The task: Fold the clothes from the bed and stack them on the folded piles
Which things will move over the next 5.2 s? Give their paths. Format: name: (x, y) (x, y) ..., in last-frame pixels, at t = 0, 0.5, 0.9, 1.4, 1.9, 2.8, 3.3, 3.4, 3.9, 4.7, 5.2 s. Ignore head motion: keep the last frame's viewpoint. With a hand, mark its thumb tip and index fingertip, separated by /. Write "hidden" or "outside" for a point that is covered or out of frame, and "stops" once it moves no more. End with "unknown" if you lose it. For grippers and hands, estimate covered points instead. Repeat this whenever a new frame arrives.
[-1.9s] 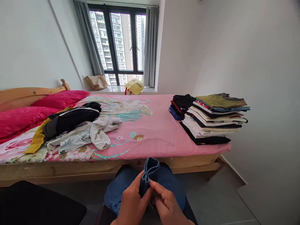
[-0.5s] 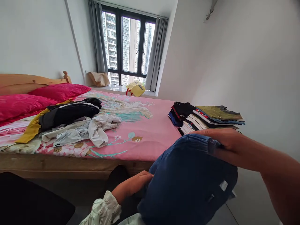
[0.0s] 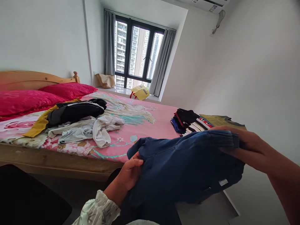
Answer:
blue denim shorts: (183, 167) (168, 171) (175, 178) (177, 150) (156, 117) (148, 148) (146, 149) (147, 148) (147, 149) (145, 152) (149, 136)
left hand: (144, 162)/(151, 156) (142, 169)/(145, 157) (137, 163)/(141, 152) (137, 143)/(139, 142) (132, 115)/(133, 114) (127, 149)/(125, 154) (125, 153)/(122, 152) (122, 154)/(117, 152) (132, 166)/(134, 149) (132, 139)/(132, 135) (130, 126)/(132, 126)
right hand: (221, 146)/(206, 133) (209, 150)/(201, 141) (213, 149)/(204, 140) (207, 137)/(201, 130) (181, 118)/(176, 114) (170, 147)/(170, 153) (171, 147)/(172, 149) (172, 146)/(174, 147) (149, 159)/(149, 149) (162, 142)/(161, 139) (171, 135)/(169, 134)

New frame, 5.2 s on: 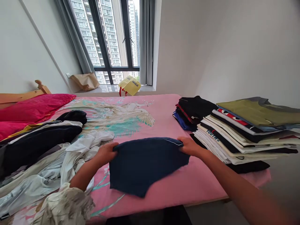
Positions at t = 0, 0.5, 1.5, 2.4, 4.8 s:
blue denim shorts: (148, 162) (148, 172) (149, 170) (147, 171) (126, 176)
left hand: (114, 155)/(119, 152) (97, 205)/(106, 204) (118, 198)/(125, 193) (118, 194)/(125, 193) (116, 195)/(124, 191)
right hand: (181, 150)/(177, 148) (192, 180)/(185, 181) (159, 191)/(153, 190) (153, 185)/(152, 188) (138, 179)/(134, 174)

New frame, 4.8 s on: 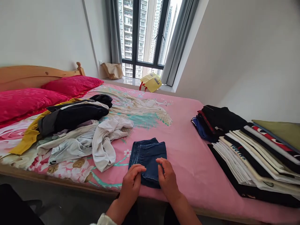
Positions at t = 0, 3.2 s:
blue denim shorts: (149, 159) outside
left hand: (140, 171)/(146, 171) (169, 206)/(183, 208)
right hand: (160, 165)/(155, 160) (240, 221)/(221, 206)

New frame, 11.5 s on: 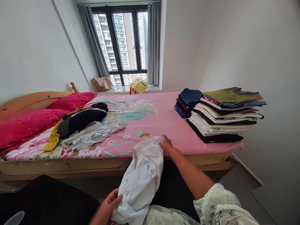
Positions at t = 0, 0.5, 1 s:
white t-shirt: (142, 178) (139, 156) (158, 151)
right hand: (160, 143)/(161, 138) (203, 123)/(202, 125) (222, 98)/(219, 99)

